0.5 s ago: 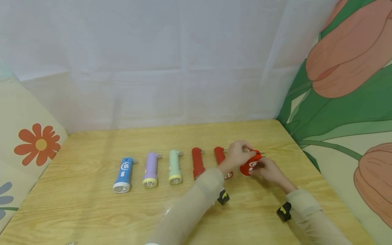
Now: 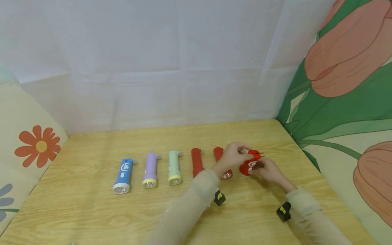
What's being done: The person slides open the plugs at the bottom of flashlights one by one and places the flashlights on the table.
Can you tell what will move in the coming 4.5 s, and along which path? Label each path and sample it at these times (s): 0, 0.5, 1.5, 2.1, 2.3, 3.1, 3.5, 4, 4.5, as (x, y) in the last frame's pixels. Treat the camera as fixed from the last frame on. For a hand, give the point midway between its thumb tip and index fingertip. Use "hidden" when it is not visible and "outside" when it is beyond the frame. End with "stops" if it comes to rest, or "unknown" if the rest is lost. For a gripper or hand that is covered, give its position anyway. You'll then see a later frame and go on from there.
left hand: (255, 154) (256, 156) (255, 153) (253, 151) (252, 151) (251, 150) (252, 150) (248, 150) (247, 150)

